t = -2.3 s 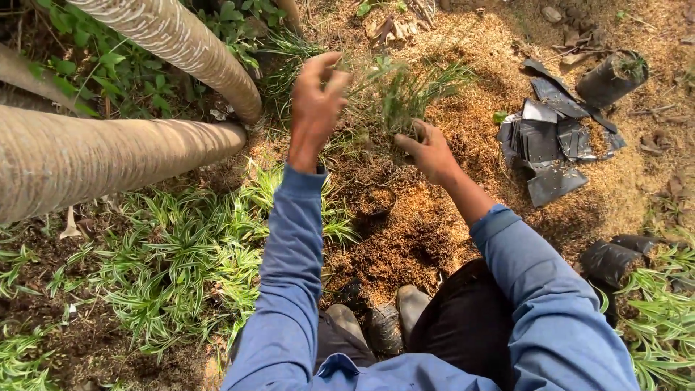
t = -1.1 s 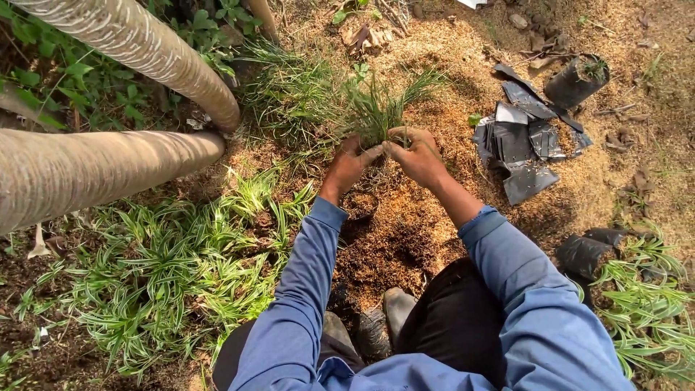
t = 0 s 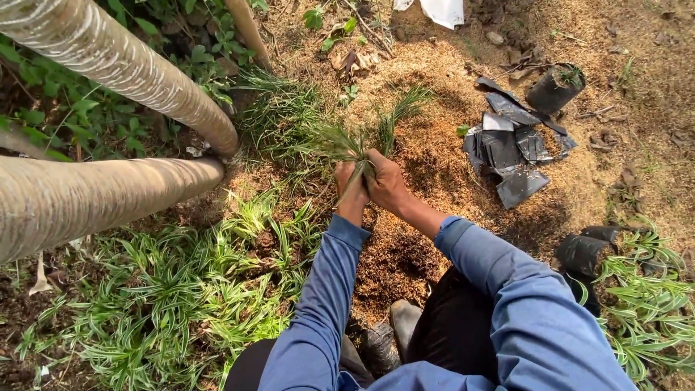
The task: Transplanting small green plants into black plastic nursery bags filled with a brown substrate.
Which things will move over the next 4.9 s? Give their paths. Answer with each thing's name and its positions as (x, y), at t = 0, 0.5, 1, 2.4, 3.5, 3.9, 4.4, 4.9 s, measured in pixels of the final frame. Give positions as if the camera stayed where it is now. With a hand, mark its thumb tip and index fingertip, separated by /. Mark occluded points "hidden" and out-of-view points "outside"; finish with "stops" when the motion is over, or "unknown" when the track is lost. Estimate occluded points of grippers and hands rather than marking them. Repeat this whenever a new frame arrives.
small green grass tuft: (356, 150) (384, 127) (390, 136) (339, 208) (347, 213) (344, 218) (345, 209) (347, 202)
bushy green grass clump: (331, 141) (309, 140) hidden hidden hidden hidden hidden hidden
left hand: (346, 162)/(357, 162) (340, 165)/(339, 159) (347, 186)/(345, 175) (360, 247)/(359, 248) (354, 239)/(353, 225) (335, 245)/(337, 231) (350, 237)/(337, 236) (345, 228)/(338, 219)
right hand: (361, 168)/(354, 169) (380, 151)/(382, 132) (380, 168)/(385, 169) (358, 210)/(360, 212) (364, 217)/(368, 218) (366, 223)/(369, 225) (357, 212)/(367, 223) (367, 208)/(365, 208)

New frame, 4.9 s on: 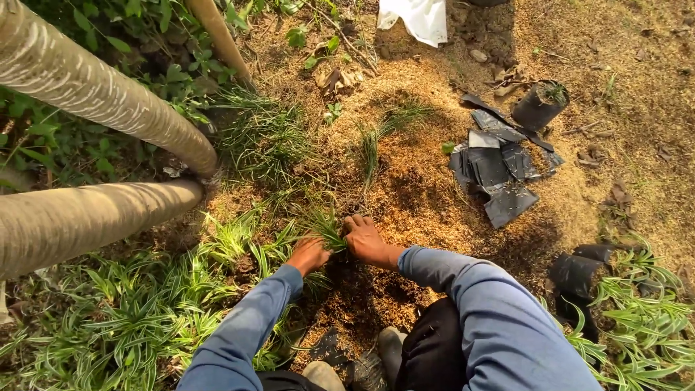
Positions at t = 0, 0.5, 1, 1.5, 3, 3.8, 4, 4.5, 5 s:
small green grass tuft: (329, 232) (334, 223) (336, 246) (342, 277) (333, 261) (333, 246) (332, 241) (320, 240) (318, 232)
black plastic nursery bag: (340, 255) (337, 251) (335, 268) (343, 254) (338, 276) (344, 266) (347, 259) (341, 261) (338, 257)
left hand: (328, 260)/(321, 249) (343, 246)/(330, 227) (330, 252)/(329, 247) (335, 261)/(336, 264) (334, 261)/(335, 254) (336, 256)/(337, 250) (340, 253)/(332, 243) (335, 271)/(318, 272) (338, 247)/(325, 260)
right hand: (350, 240)/(348, 239) (344, 241)/(347, 241) (339, 241)/(338, 240) (370, 284)/(375, 251) (342, 239)/(339, 233) (360, 264)/(348, 254) (362, 249)/(356, 246) (366, 284)/(359, 259) (347, 239)/(345, 233)

